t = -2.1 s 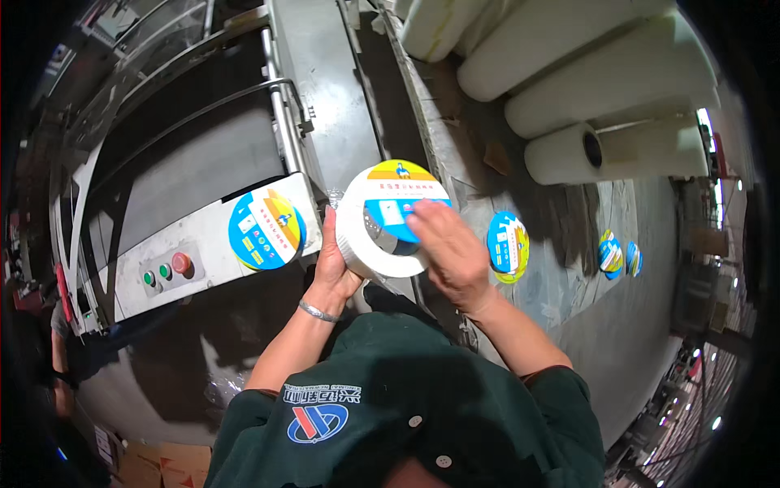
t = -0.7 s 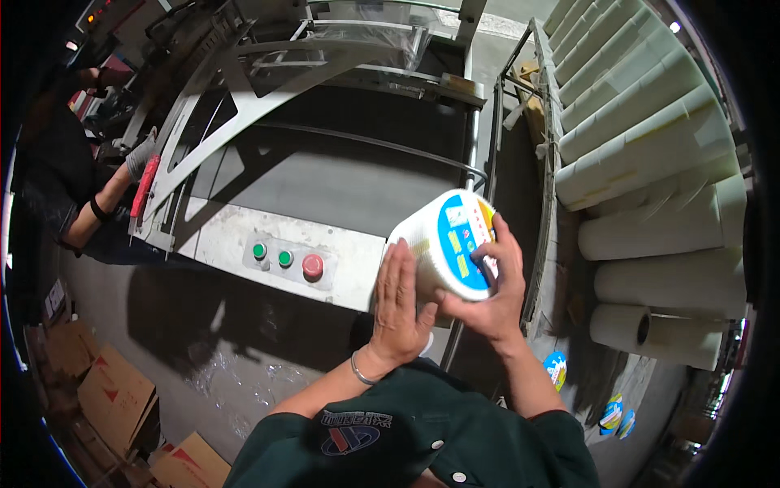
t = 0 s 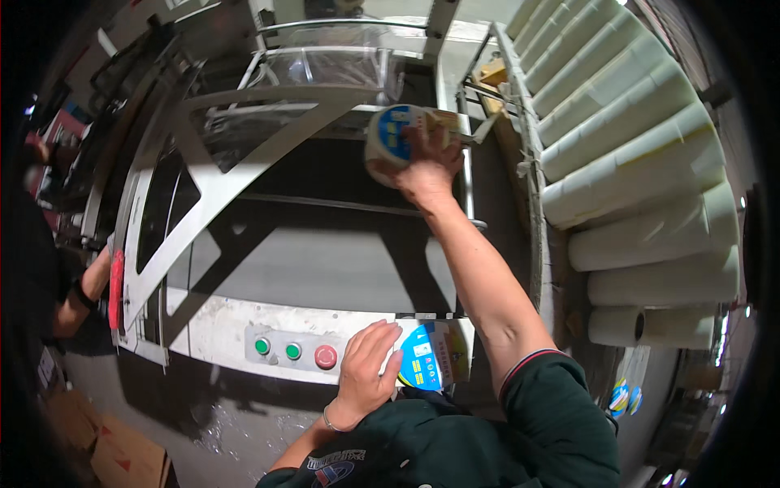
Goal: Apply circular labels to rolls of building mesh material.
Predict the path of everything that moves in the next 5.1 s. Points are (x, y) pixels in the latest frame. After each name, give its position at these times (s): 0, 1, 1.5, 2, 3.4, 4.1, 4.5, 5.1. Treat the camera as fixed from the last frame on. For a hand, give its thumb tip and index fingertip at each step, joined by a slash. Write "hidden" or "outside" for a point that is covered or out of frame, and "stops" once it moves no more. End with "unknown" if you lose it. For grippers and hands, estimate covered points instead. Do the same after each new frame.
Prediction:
white mesh roll: (402, 144) (416, 245) (416, 245) hidden hidden hidden hidden hidden
white mesh roll: (700, 327) (636, 356) (598, 398) (578, 396) (445, 357) (389, 156) (384, 147) (389, 156)
round blue and yellow label: hidden hidden hidden (564, 391) (456, 356) (404, 144) (390, 136) (395, 142)
left hand: (397, 354)/(396, 332) (592, 384)/(592, 370) (552, 376)/(556, 382) (536, 377)/(543, 381) (398, 317)/(420, 313) (348, 220)/(348, 197) (318, 246)/(320, 230) (416, 324)/(412, 303)
right hand: (369, 171)/(403, 127) (654, 360)/(647, 351) (580, 339)/(578, 337) (551, 404)/(565, 393) (468, 403)/(464, 373) (367, 168)/(396, 143) (348, 166)/(385, 130) (453, 255)/(476, 224)

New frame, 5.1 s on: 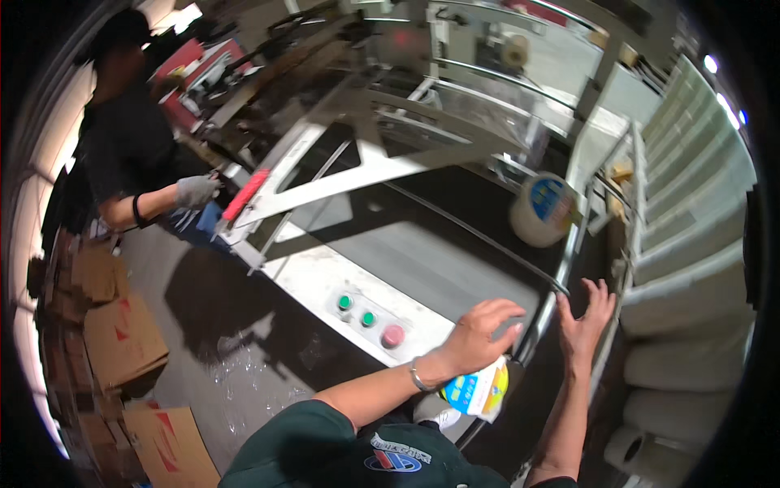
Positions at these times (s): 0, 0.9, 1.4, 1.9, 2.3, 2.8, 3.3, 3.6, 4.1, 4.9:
white mesh roll: (542, 210) (542, 210) (542, 210) (542, 210) (537, 207) (532, 208) (534, 209) (528, 208) (531, 206) (562, 384)
round blue and yellow label: (552, 201) (552, 201) (552, 201) (552, 201) (544, 197) (539, 197) (541, 197) (536, 195) (539, 190) (580, 386)
left hand: (514, 329)/(518, 313) outside/(524, 480) (403, 439)/(409, 425) (372, 346)/(378, 335) (416, 344)/(419, 332) (422, 345)/(423, 335) (421, 349)/(423, 339) (417, 350)/(419, 340) (395, 350)/(398, 339) (391, 348)/(398, 338)
right hand: (557, 300)/(583, 281) (553, 453)/(561, 443) (490, 420)/(500, 409) (449, 328)/(466, 300) (528, 239)/(542, 171) (531, 229)/(531, 167) (534, 206)/(553, 172) (527, 215)/(550, 169) (516, 215)/(535, 157) (483, 419)/(559, 367)

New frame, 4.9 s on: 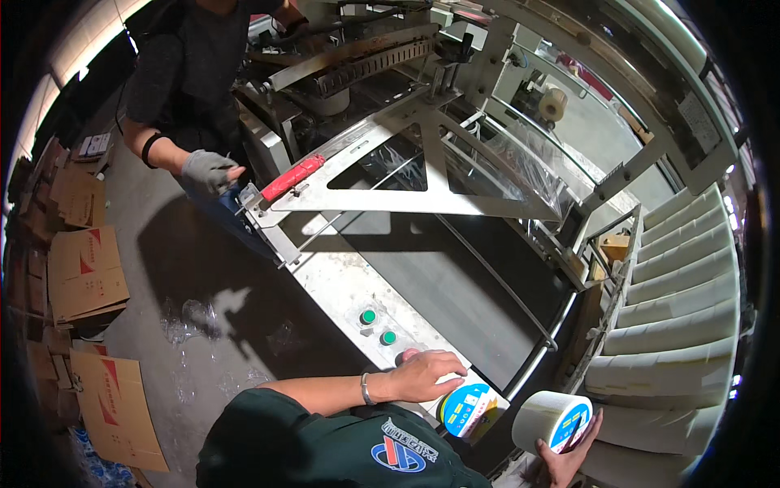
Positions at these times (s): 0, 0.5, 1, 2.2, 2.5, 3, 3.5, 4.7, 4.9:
white mesh roll: (552, 425) (556, 459) (554, 476) (542, 470) (543, 464) stops
round blue and yellow label: (570, 428) (571, 462) (568, 476) (558, 467) (558, 462) (561, 458) stops
left hand: (456, 383)/(459, 374) (480, 456)/(485, 447) (482, 484)/(488, 475) (473, 467)/(480, 458) stops
right hand: (512, 446)/(571, 413) (539, 485)/(600, 448) outside/(597, 464) outside/(587, 454) (524, 486)/(586, 450) (528, 481)/(588, 446) (527, 481)/(587, 444) (521, 483)/(586, 442) (508, 478)/(561, 443)

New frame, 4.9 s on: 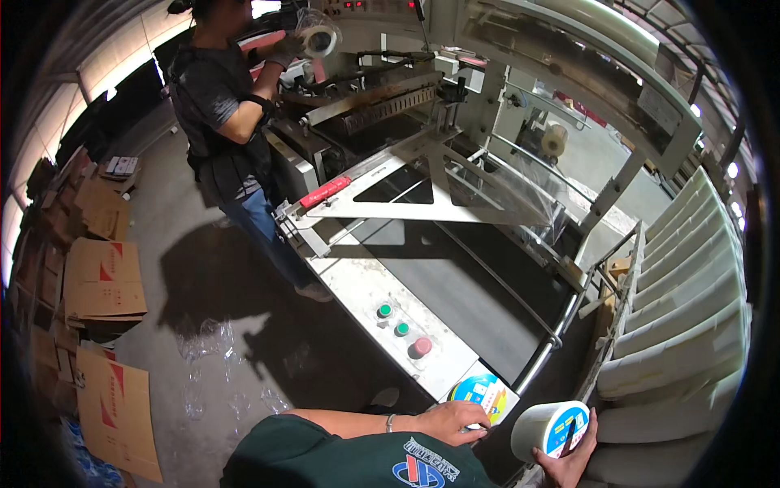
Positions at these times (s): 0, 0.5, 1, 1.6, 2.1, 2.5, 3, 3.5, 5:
white mesh roll: (550, 432) (548, 431) (546, 428) (568, 387) (558, 279) (541, 255) (518, 235) (515, 238) hidden
white mesh roll: outside outside outside outside outside outside outside outside (517, 453)
round blue and yellow label: (567, 433) (565, 430) (563, 428) (580, 394) (573, 281) (554, 255) (525, 229) hidden hidden
left hand: (476, 437)/(481, 427) (473, 437)/(477, 427) (468, 438)/(473, 427) (461, 423)/(469, 414) (442, 363)/(445, 357) (438, 339)/(443, 334) (436, 343)/(439, 337) (457, 371)/(463, 366) (564, 460)/(559, 459)
right hand: (511, 455)/(562, 414) (511, 454)/(560, 412) (514, 451)/(566, 409) (549, 416)/(603, 369) (551, 287)/(586, 275) (533, 260)/(565, 247) (497, 234)/(540, 218) (550, 355)/(572, 348) outside/(562, 487)

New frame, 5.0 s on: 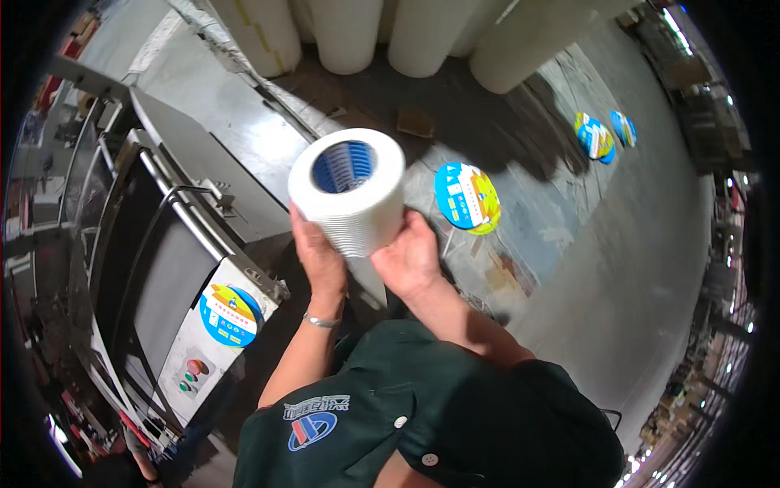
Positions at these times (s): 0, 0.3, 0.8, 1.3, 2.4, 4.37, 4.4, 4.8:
white mesh roll: (349, 192) (324, 204) (362, 250) (342, 231) (150, 163) hidden hidden hidden
white mesh roll: outside outside outside outside outside (392, 343) (380, 333) (338, 279)
round blue and yellow label: (464, 196) (464, 196) (483, 184) (310, 232) (70, 241) hidden hidden hidden
left hand: (294, 212)/(314, 192) (279, 218)/(304, 199) (330, 242)/(349, 233) (276, 268)/(295, 244) (128, 356)/(120, 341) (357, 359)/(359, 256) (324, 335)/(341, 258) (283, 286)/(310, 270)
right hand: (400, 203)/(374, 189) (394, 246)/(396, 218) (473, 216)/(472, 209) (362, 259)/(326, 238) (89, 251)/(80, 222) (469, 352)/(413, 314) (456, 337)/(395, 300) (425, 234)/(434, 204)

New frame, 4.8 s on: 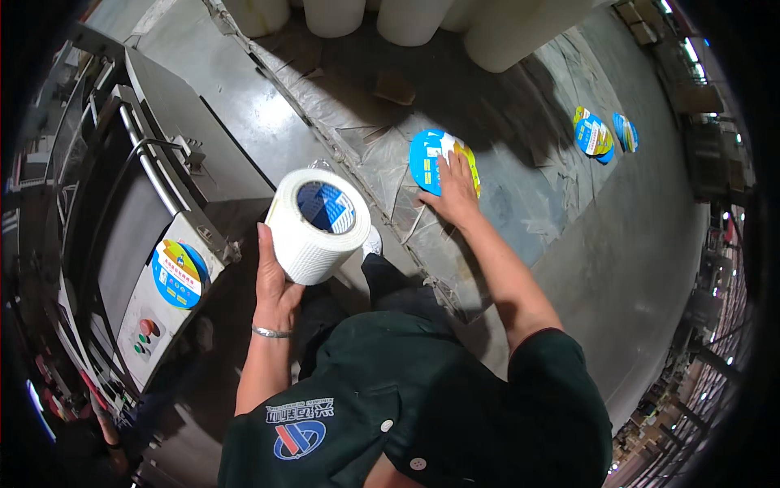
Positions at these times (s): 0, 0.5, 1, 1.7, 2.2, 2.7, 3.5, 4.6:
white mesh roll: (317, 224) (290, 243) (204, 280) (49, 266) (48, 211) (33, 247) hidden hidden
white mesh roll: hidden outside outside outside outside outside outside (282, 255)
round blue and yellow label: (441, 162) (419, 178) (150, 310) (32, 282) (38, 216) (26, 252) hidden hidden
left hand: (253, 228)/(286, 213) (266, 267)/(270, 242) (190, 298)/(206, 267) (97, 325)/(103, 293) (96, 349)/(99, 319) (95, 334)/(96, 304) (362, 249)/(360, 187) (216, 263)/(247, 251)
right hand: (420, 190)/(432, 158) (422, 209)/(415, 197) (239, 307)/(191, 299) (67, 275)/(51, 243) (54, 224)/(53, 191) (43, 205)/(42, 175) outside (377, 206)/(384, 182)

